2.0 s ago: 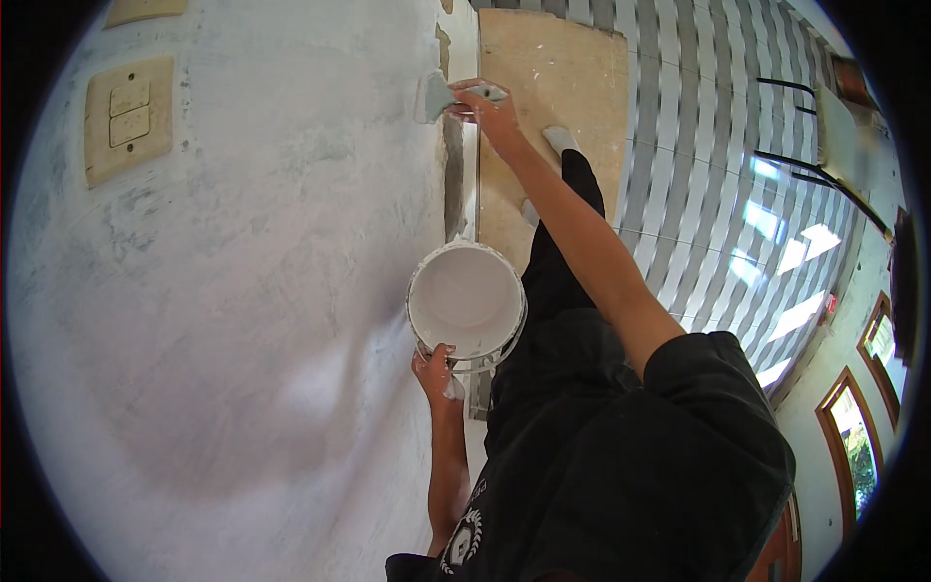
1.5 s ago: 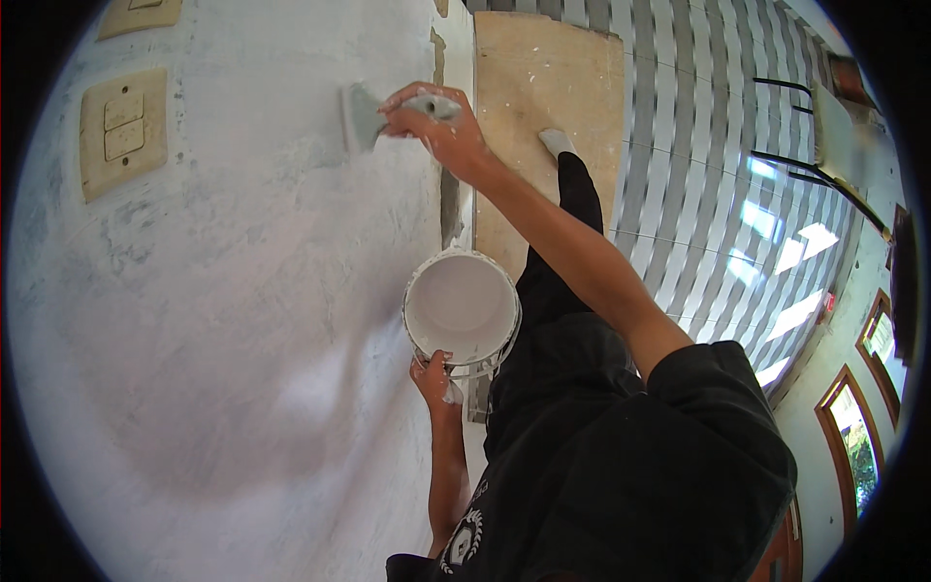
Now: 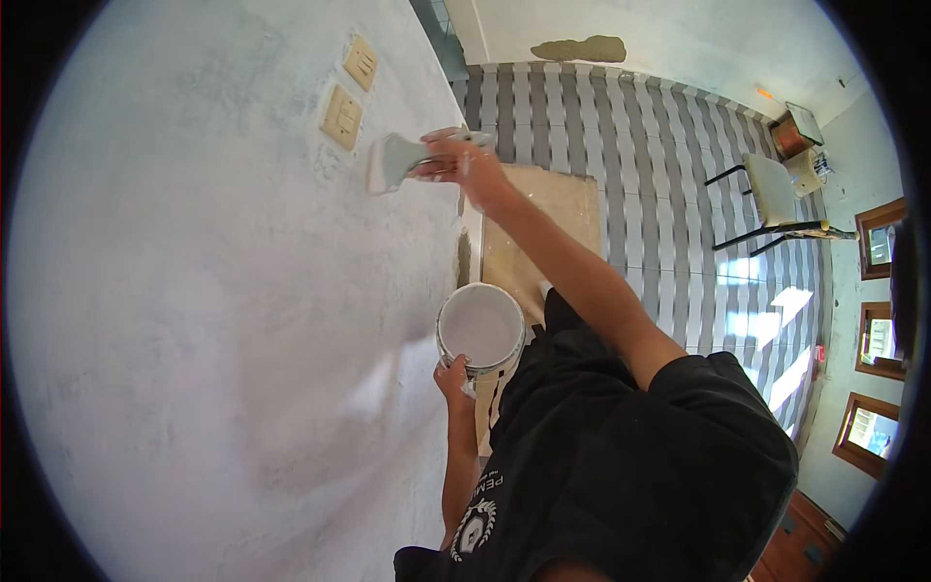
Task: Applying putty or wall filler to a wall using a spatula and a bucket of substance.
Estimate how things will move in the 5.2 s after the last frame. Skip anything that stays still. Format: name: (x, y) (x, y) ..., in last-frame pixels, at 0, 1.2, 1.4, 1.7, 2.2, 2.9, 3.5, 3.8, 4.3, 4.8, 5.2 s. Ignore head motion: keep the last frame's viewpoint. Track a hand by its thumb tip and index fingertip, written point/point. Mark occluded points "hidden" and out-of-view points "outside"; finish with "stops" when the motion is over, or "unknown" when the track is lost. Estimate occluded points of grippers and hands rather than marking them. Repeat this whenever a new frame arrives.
small paint bucket: (480, 329) (504, 301) (503, 295) (508, 292) (507, 279) (507, 264) (502, 254) (502, 254) (500, 251) (488, 257) (488, 258)
wide grey-green paint brush: (412, 159) (526, 270) (515, 286) (507, 289) (508, 270) (524, 247) (521, 247) (517, 239) (521, 235) (466, 198) (468, 198)
left hand: (465, 357)/(460, 354) (492, 321)/(489, 324) (498, 309)/(492, 312) (500, 303)/(493, 311) (493, 297)/(490, 301) (494, 283)/(491, 285) (489, 273)/(485, 273) stops
right hand: (437, 146)/(427, 142) (537, 263)/(532, 266) (518, 285)/(517, 285) (506, 293)/(507, 290) (514, 266)/(513, 269) (539, 234)/(538, 244) (525, 237)/(523, 243) (525, 230)/(522, 234) (533, 226)/(530, 228) (484, 195)/(479, 193) (482, 196)/(478, 194)

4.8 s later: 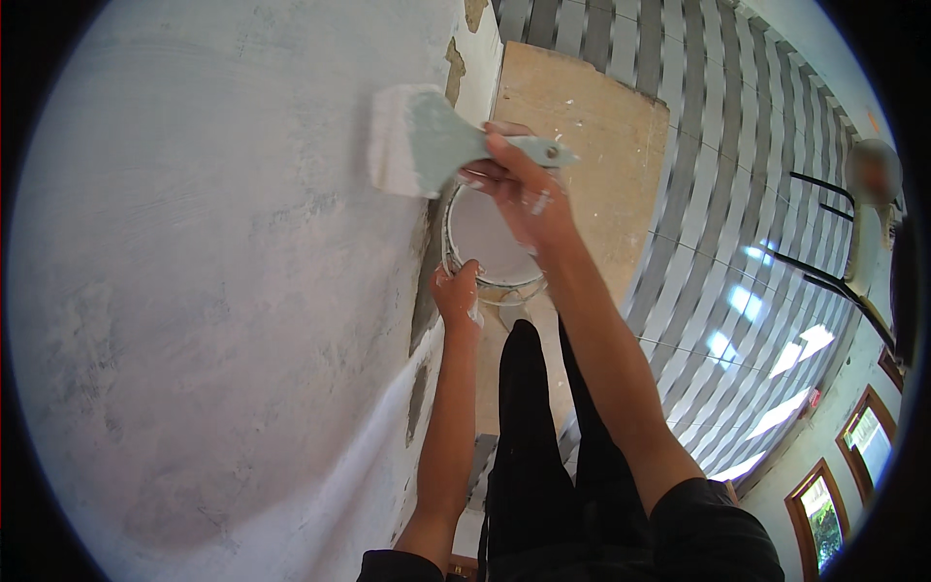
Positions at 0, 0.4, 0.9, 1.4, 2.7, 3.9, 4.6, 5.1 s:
small paint bucket: (490, 237) (490, 239) (505, 243) (496, 267) (500, 280) (492, 291) (499, 300) (498, 308)
wide grey-green paint brush: (454, 143) (460, 141) (491, 143) (462, 142) (455, 145) (416, 143) (435, 179) (398, 196)
left hand: (473, 266)/(470, 260) (477, 269)/(472, 262) (479, 277)/(476, 268) (482, 293)/(479, 285) (482, 308)/(479, 305) (478, 320)/(473, 316) (476, 328)/(472, 320) (484, 334)/(479, 328)
right hand: (501, 144)/(488, 134) (496, 142)/(487, 132) (515, 143)/(510, 133) (477, 140)/(474, 131) (466, 142)/(460, 139) (463, 154)/(461, 140) (446, 186)/(441, 180) (431, 208)/(421, 197)

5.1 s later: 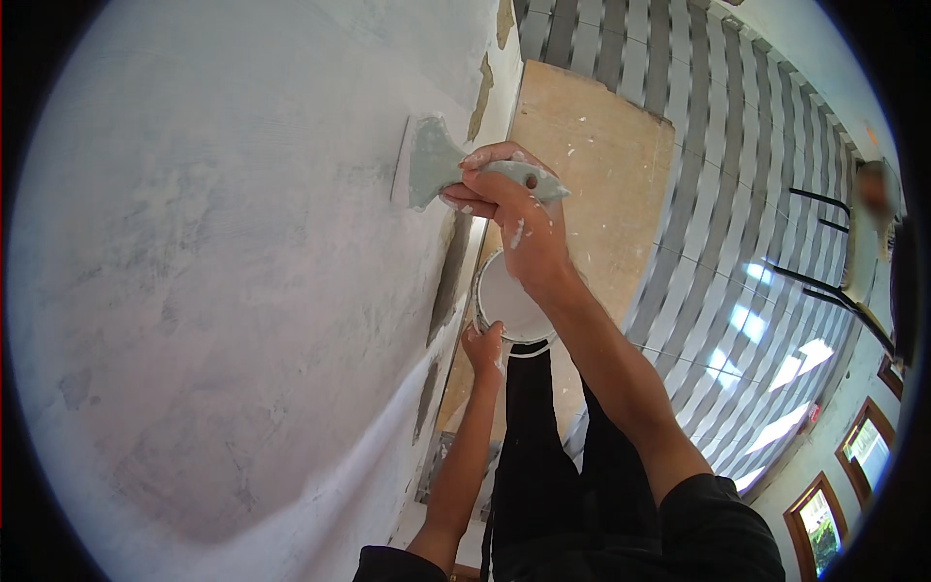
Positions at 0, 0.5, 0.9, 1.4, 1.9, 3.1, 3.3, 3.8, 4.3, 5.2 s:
small paint bucket: (511, 301) (510, 306) (509, 305) (523, 307) (543, 297) (524, 310) (539, 306) (530, 306) (531, 302) (537, 311)
wide grey-green paint brush: (451, 166) (428, 179) (468, 192) (491, 184) (436, 187) (477, 213) (484, 204) (416, 226) (371, 240) (441, 225)
left hand: (496, 325)/(492, 321) (495, 323)/(491, 318) (496, 329)/(492, 325) (506, 331)/(501, 324) (496, 332)/(494, 329) (505, 335)/(503, 330) (512, 333)/(509, 329) (495, 335)/(485, 328) (490, 332)/(489, 329) (499, 342)/(501, 342)
right hand: (478, 177)/(469, 168) (488, 193)/(479, 176) (500, 198)/(493, 188) (500, 188)/(495, 182) (432, 203)/(425, 191) (494, 218)/(490, 213) (486, 214)/(483, 212) (434, 247)/(429, 245) (438, 251)/(429, 237) (424, 237)/(432, 222)

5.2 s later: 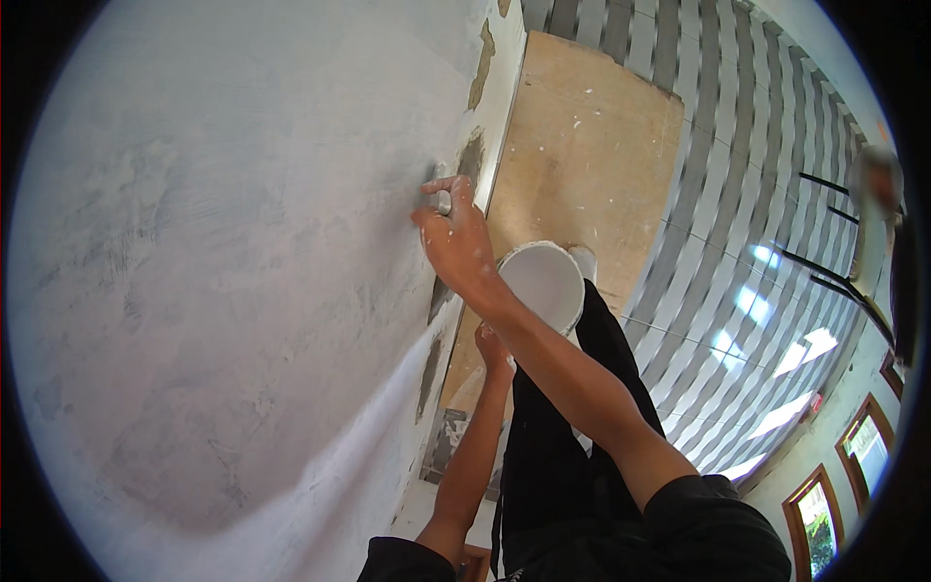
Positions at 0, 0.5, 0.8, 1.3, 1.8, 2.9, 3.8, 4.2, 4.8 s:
small paint bucket: (543, 287) (514, 298) (520, 298) (522, 271) (530, 268) (517, 210) (521, 232) (524, 234) (528, 238)
wide grey-green paint brush: (439, 196) (451, 210) (502, 231) (548, 272) (534, 260) (541, 101) (486, 40) (465, 13) (500, 66)
left hand: (503, 318)/(505, 318) (499, 320)/(495, 316) (494, 319)/(491, 312) (499, 305)/(495, 295) (507, 301)/(504, 291) (489, 249)/(480, 243) (493, 270)/(489, 265) stops
right hand: (421, 209)/(431, 193) (494, 217)/(494, 209) (551, 228)/(548, 222) (560, 276)/(555, 266) (529, 268)/(525, 256) (580, 108)/(557, 98) (506, 32)/(502, 31) (525, 10)/(506, 1) (516, 61)/(511, 58)

